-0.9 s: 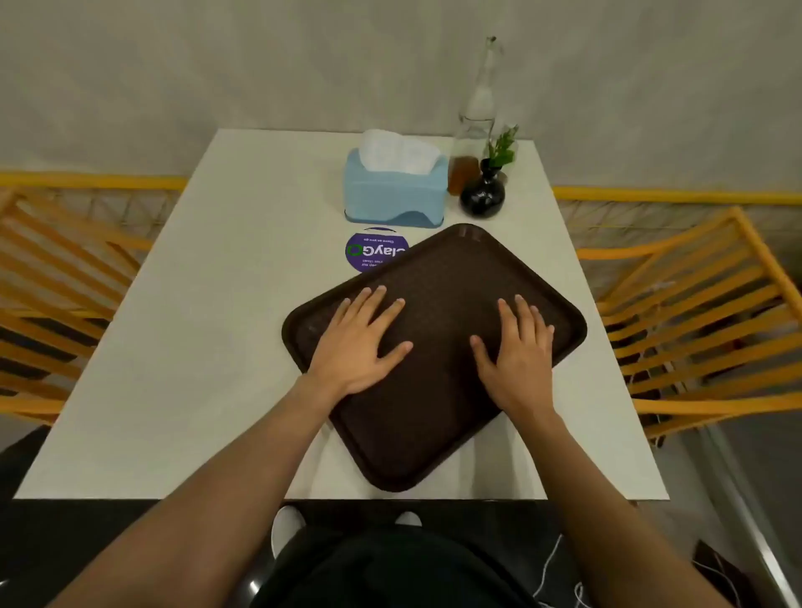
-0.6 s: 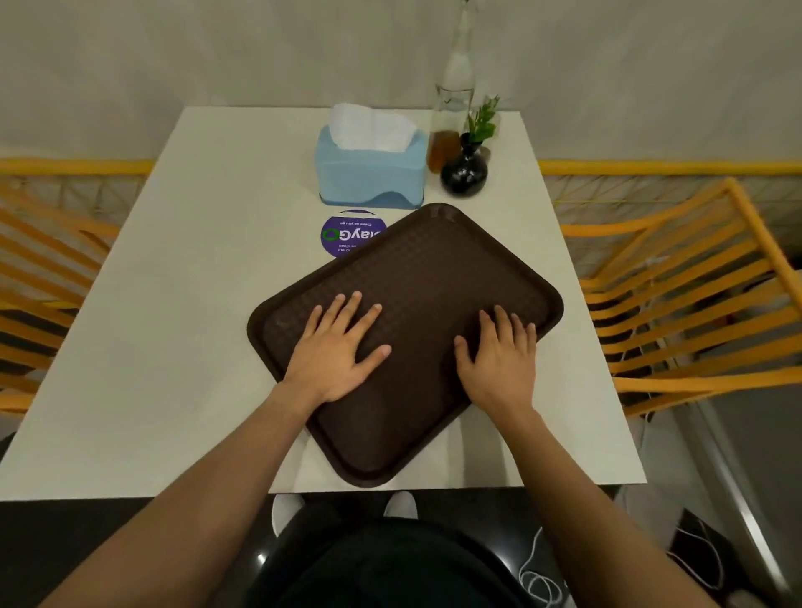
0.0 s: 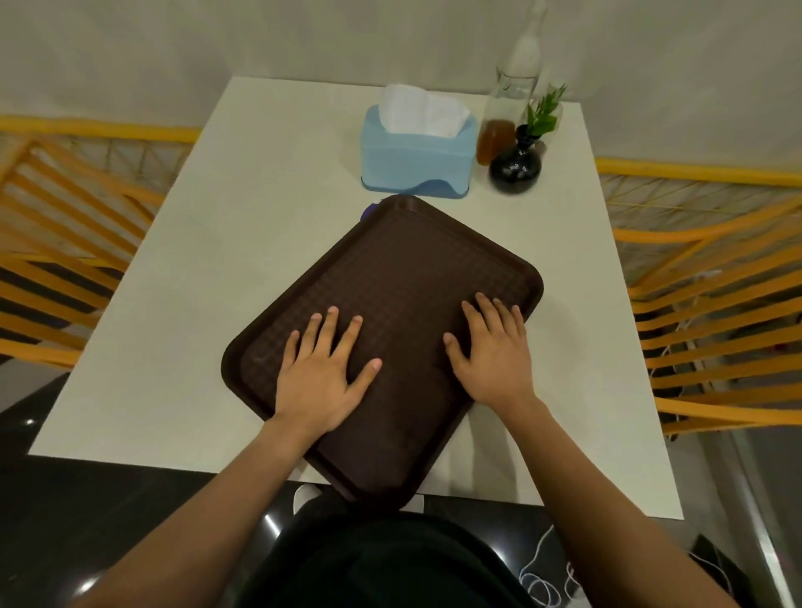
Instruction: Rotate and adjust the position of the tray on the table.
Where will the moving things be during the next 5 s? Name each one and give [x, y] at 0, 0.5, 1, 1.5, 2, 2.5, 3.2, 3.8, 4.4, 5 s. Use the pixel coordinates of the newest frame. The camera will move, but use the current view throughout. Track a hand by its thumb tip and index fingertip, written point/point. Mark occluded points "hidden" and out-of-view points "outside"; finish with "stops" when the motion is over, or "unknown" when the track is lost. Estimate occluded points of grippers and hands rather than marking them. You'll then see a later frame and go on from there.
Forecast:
dark brown plastic tray: [386, 336] [340, 344] [341, 344] [310, 343] [270, 324] [251, 301] [243, 264] [240, 276] stops
left hand: [375, 357]/[355, 315] [317, 368]/[299, 334] [240, 329]/[239, 301] [197, 345]/[194, 313] [156, 337]/[148, 310] [136, 307]/[130, 284] [146, 264]/[138, 233] [135, 295]/[133, 261] stops
right hand: [448, 330]/[468, 305] [416, 310]/[425, 291] [434, 362]/[454, 332] [397, 345]/[417, 317] [350, 311]/[370, 285] [329, 285]/[346, 257] [310, 260]/[340, 238] [289, 304]/[331, 270] stops

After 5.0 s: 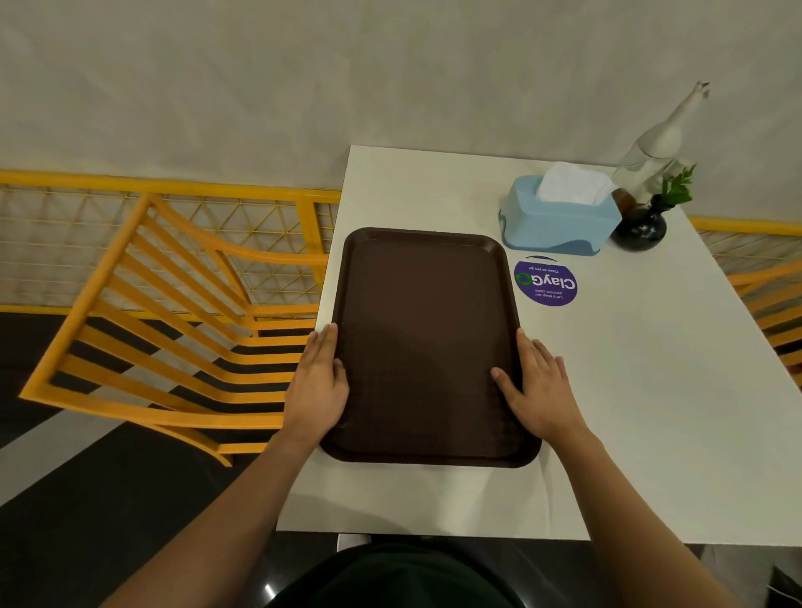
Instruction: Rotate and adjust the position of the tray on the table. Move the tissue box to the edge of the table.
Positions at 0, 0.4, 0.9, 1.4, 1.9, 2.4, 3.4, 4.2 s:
light blue tissue box: [559, 214] [559, 214] [559, 214] [559, 214] [559, 213] [558, 207] [401, 167] [393, 169]
left hand: [336, 357]/[327, 321] [337, 357]/[327, 321] [372, 332]/[357, 291] [524, 250]/[489, 212] [555, 225]/[513, 192] [553, 224]/[527, 189] [386, 180]/[362, 141] [370, 198]/[351, 170]
right hand: [496, 364]/[520, 329] [495, 364]/[520, 329] [524, 350]/[542, 327] [604, 251]/[624, 227] [584, 226]/[605, 203] [582, 233]/[603, 206] [423, 183]/[444, 155] [414, 184]/[432, 159]

